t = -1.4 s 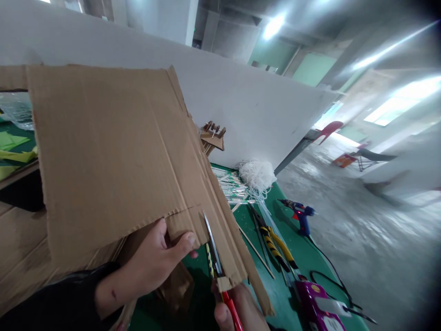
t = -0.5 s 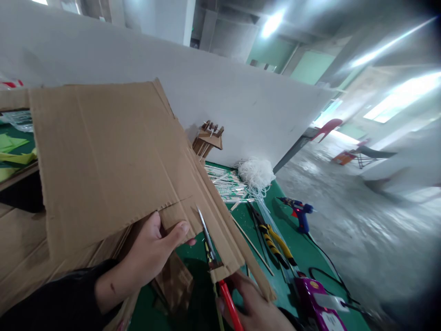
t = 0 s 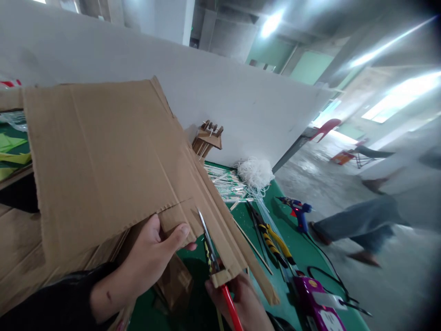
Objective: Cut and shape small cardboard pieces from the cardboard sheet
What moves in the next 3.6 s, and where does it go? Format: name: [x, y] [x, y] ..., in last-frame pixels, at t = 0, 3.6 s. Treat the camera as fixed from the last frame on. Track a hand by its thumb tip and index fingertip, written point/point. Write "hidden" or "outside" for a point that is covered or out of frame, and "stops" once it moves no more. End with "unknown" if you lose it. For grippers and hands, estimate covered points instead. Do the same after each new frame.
large cardboard sheet: [114, 167] [112, 158]
right hand: [208, 278]/[208, 276] [210, 274]/[212, 265]

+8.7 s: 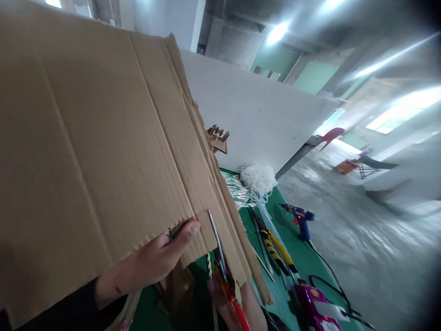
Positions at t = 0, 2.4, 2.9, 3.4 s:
large cardboard sheet: [103, 152] [103, 156] [101, 162] [99, 169]

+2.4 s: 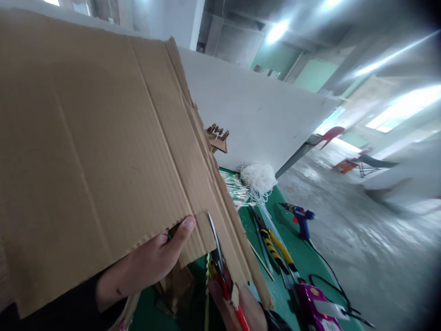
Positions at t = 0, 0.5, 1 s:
large cardboard sheet: [103, 156] [101, 162] [99, 169]

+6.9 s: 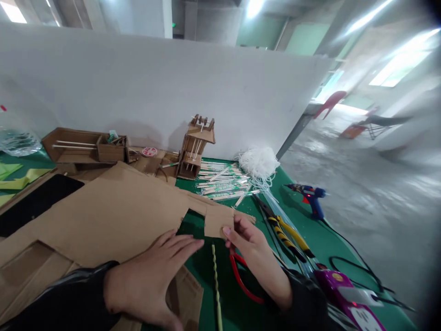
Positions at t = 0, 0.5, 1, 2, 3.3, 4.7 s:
small square cardboard piece: [219, 222] [221, 220] [200, 245] [207, 257] [214, 253] [205, 242]
small angular cardboard box: [185, 296] [195, 274] [196, 269] [195, 264] [194, 270] [196, 274]
left hand: [185, 325]/[203, 242] [188, 309]/[206, 252] [196, 276]/[190, 217] [203, 280]/[204, 226] [203, 273]/[202, 231] [194, 257]/[194, 220]
right hand: [223, 225]/[225, 226] [227, 224]/[229, 222] [209, 248]/[207, 241] [209, 258]/[195, 262] [206, 259]/[196, 249] [205, 256]/[197, 240]

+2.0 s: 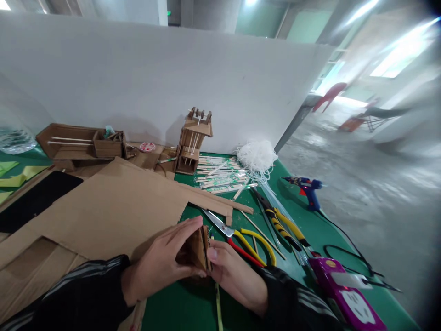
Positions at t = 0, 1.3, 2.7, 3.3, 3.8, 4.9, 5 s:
small square cardboard piece: [205, 248] [212, 244] [203, 234] [204, 236] [205, 232] [203, 239] [202, 239]
small angular cardboard box: [193, 255] [192, 260] [194, 264] [194, 264] [194, 264] [189, 259] [189, 259]
left hand: [202, 270]/[202, 219] [202, 264]/[200, 224] [193, 249]/[192, 214] [196, 254]/[187, 209] [192, 236]/[198, 233] [199, 264]/[191, 219] [198, 260]/[191, 219]
right hand: [207, 249]/[194, 253] [204, 250]/[195, 241] [203, 247]/[195, 232] [209, 240]/[197, 233] [208, 239]/[198, 227] [210, 234]/[211, 235] [210, 235]/[210, 235]

